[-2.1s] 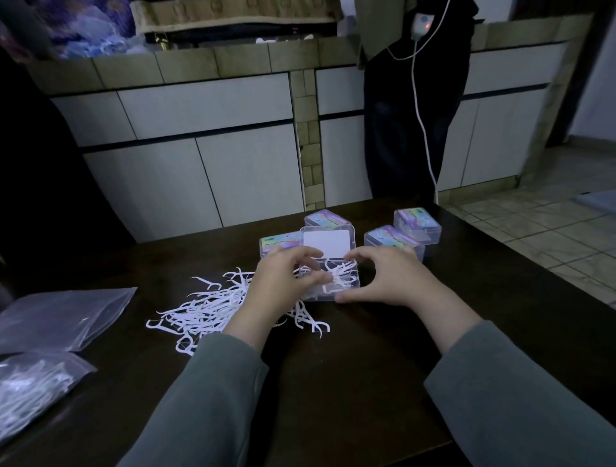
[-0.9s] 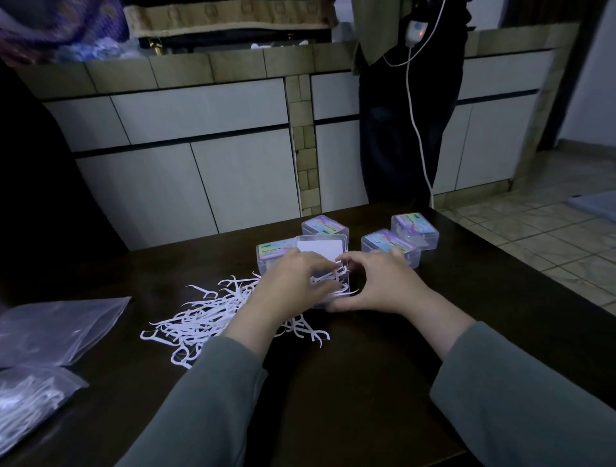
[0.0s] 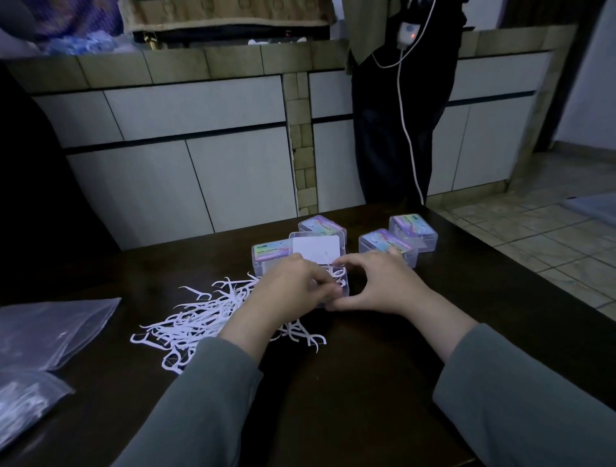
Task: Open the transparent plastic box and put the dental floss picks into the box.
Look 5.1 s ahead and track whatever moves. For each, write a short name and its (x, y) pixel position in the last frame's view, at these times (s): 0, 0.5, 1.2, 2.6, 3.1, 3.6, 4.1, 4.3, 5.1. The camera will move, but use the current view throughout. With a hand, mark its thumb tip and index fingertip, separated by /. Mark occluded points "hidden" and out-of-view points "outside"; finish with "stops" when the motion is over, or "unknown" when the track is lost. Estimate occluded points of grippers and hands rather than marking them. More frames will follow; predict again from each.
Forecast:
left hand: (342, 285)/(339, 284) (331, 269)/(315, 263) (294, 296)/(293, 285) (328, 284)/(329, 281) (319, 247)/(317, 234) (315, 271)/(307, 268) (319, 281)/(318, 267) (322, 286)/(320, 275) (221, 337)/(222, 292)
right hand: (323, 299)/(332, 255) (321, 304)/(328, 257) (321, 303)/(331, 258) (324, 302)/(333, 257) (322, 303)/(332, 258) (324, 301)/(334, 256) (325, 302)/(335, 256) (324, 302)/(335, 257) (256, 306)/(253, 277)

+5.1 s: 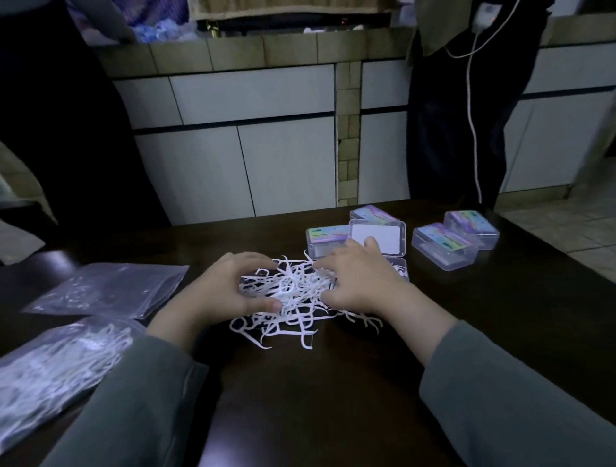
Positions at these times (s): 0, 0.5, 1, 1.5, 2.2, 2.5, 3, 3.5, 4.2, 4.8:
white dental floss pick: hidden hidden hidden (263, 262) (266, 233) (271, 225) (317, 206) (328, 198) (340, 214) (345, 216)
small bunch of white floss picks: hidden hidden hidden (311, 257) (313, 246) (317, 240) (369, 221) (364, 227) (375, 266) hidden
left hand: (286, 308)/(282, 269) (280, 287)/(282, 269) (279, 290)/(278, 264) (269, 266)/(270, 265) (267, 240)/(269, 240) (272, 229)/(273, 229) (319, 213)/(324, 213) (332, 202)/(336, 202) (342, 215)/(345, 216) (347, 219)/(350, 220)
right hand: (315, 284)/(310, 258) (306, 284)/(301, 269) (301, 286)/(298, 267) (311, 250)/(311, 250) (320, 242)/(316, 241) (328, 236)/(323, 232) (373, 223)/(372, 218) (371, 234)/(371, 230) (384, 254)/(383, 250) (378, 270)/(395, 239)

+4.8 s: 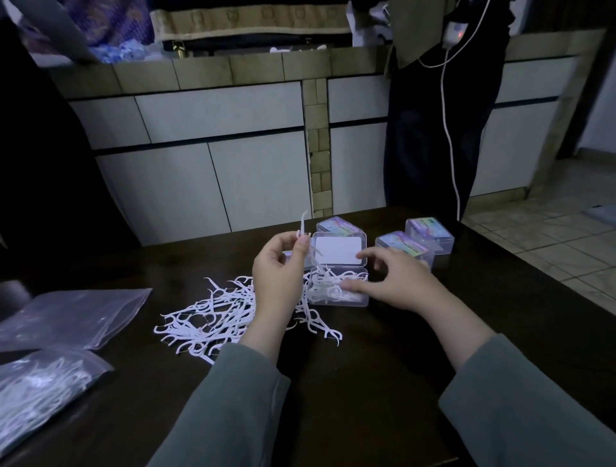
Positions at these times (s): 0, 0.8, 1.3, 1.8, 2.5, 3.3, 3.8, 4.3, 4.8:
white dental floss pick: (302, 230) (325, 275) hidden hidden hidden hidden hidden hidden hidden
left hand: (304, 233)/(307, 234) (339, 275)/(336, 258) (347, 284)/(347, 280) (330, 281)/(336, 277) (327, 280)/(333, 276) (275, 320)/(280, 294) (266, 311)/(270, 295) (255, 294)/(255, 291) (248, 284)/(246, 289)
right hand: (338, 281)/(356, 250) (341, 298)/(355, 256) (340, 299)/(352, 257) (342, 301)/(353, 257) (342, 303)/(354, 259) (283, 321)/(315, 307) (299, 317)/(310, 300) (290, 313)/(277, 287) (270, 304)/(264, 299)

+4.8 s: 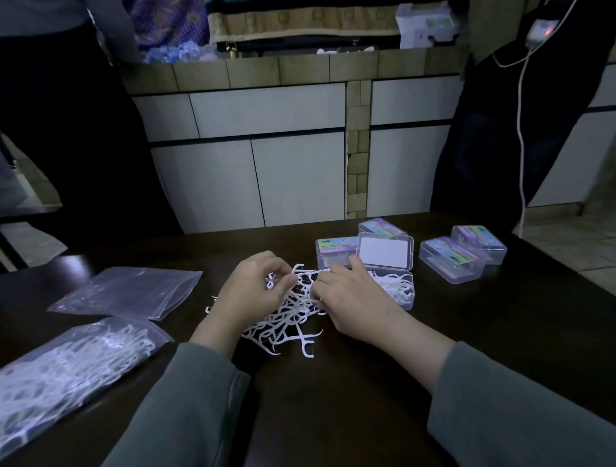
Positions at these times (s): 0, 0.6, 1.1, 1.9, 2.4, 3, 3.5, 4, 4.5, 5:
white dental floss pick: (291, 273) (288, 247) (322, 231) (353, 239) (348, 235) (372, 260) hidden hidden hidden hidden
small bunch of white floss picks: (317, 300) (345, 251) (389, 243) (399, 269) (377, 278) hidden hidden hidden hidden hidden
left hand: (296, 275)/(294, 280) (288, 250)/(291, 252) (324, 234)/(330, 239) (354, 241)/(357, 241) (350, 237)/(353, 241) (383, 261)/(386, 267) (370, 273)/(381, 269) (382, 270)/(381, 264) (405, 284)/(404, 278) (391, 280)/(387, 277)
right hand: (316, 296)/(309, 292) (337, 252)/(341, 260) (384, 239)/(384, 244) (393, 270)/(398, 267) (379, 278)/(381, 278) (391, 301)/(395, 260) (390, 306)/(394, 261) (392, 305)/(393, 260) (392, 308)/(393, 267) (391, 307)/(391, 264)

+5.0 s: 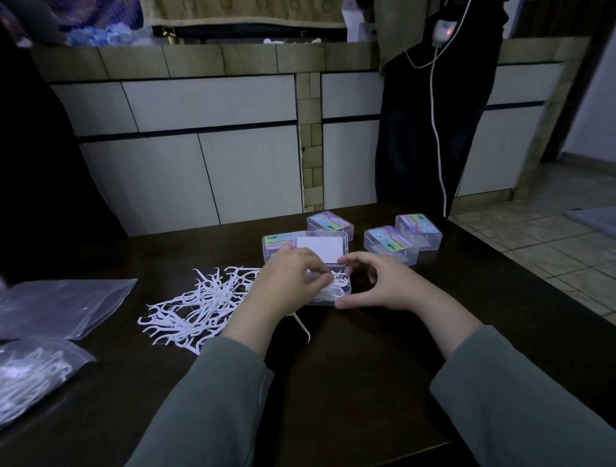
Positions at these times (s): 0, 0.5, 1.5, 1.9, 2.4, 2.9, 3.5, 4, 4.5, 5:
small bunch of white floss picks: hidden hidden hidden hidden hidden hidden hidden (251, 257) (301, 238) (318, 269)
left hand: (334, 272)/(332, 269) (292, 261)/(295, 259) (309, 276)/(308, 274) (300, 279)/(297, 278) (278, 281)/(276, 272) (234, 299)/(235, 285) (237, 290)/(239, 293) (231, 270)/(231, 275) (268, 258)/(267, 261) (291, 255)/(291, 255)
right hand: (335, 299)/(335, 256) (335, 299)/(336, 255) (332, 299)/(333, 253) (332, 300)/(333, 253) (298, 299)/(305, 271) (262, 313)/(264, 298) (254, 286)/(250, 287) (257, 258)/(255, 260) (324, 238)/(321, 236) (340, 266)/(345, 251)

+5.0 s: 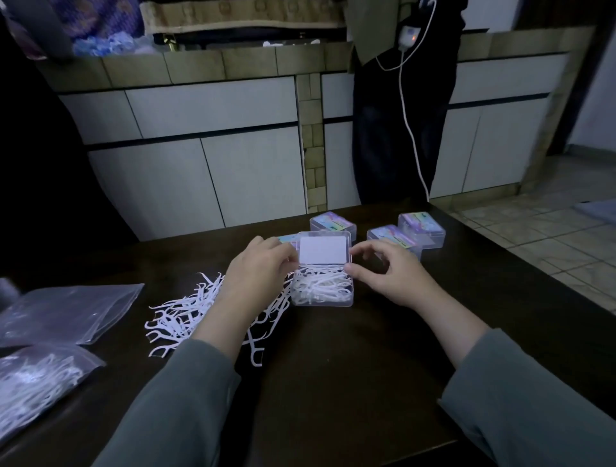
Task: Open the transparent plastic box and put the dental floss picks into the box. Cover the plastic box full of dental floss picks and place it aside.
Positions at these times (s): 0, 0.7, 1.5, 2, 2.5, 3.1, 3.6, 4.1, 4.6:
transparent plastic box with colorful label: (322, 273) (322, 273) (324, 282) (328, 279) (325, 277) (344, 257) (353, 255) stops
transparent plastic box with colorful label: (287, 243) (287, 243) (287, 243) (287, 243) (295, 249) (283, 264) (271, 268) stops
left hand: (294, 257)/(293, 257) (309, 240)/(295, 219) (312, 291)/(319, 278) (319, 285)/(324, 269) (293, 254)/(295, 236) (279, 272)/(286, 255) (274, 280)/(272, 266) (277, 277)/(273, 246) (276, 256)/(274, 244)
right hand: (342, 266)/(348, 251) (333, 296)/(345, 260) (337, 294)/(338, 249) (340, 289)/(344, 246) (318, 287)/(313, 256) (341, 265)/(337, 236) (275, 279)/(278, 238) (268, 280)/(277, 241) (273, 286)/(276, 242)

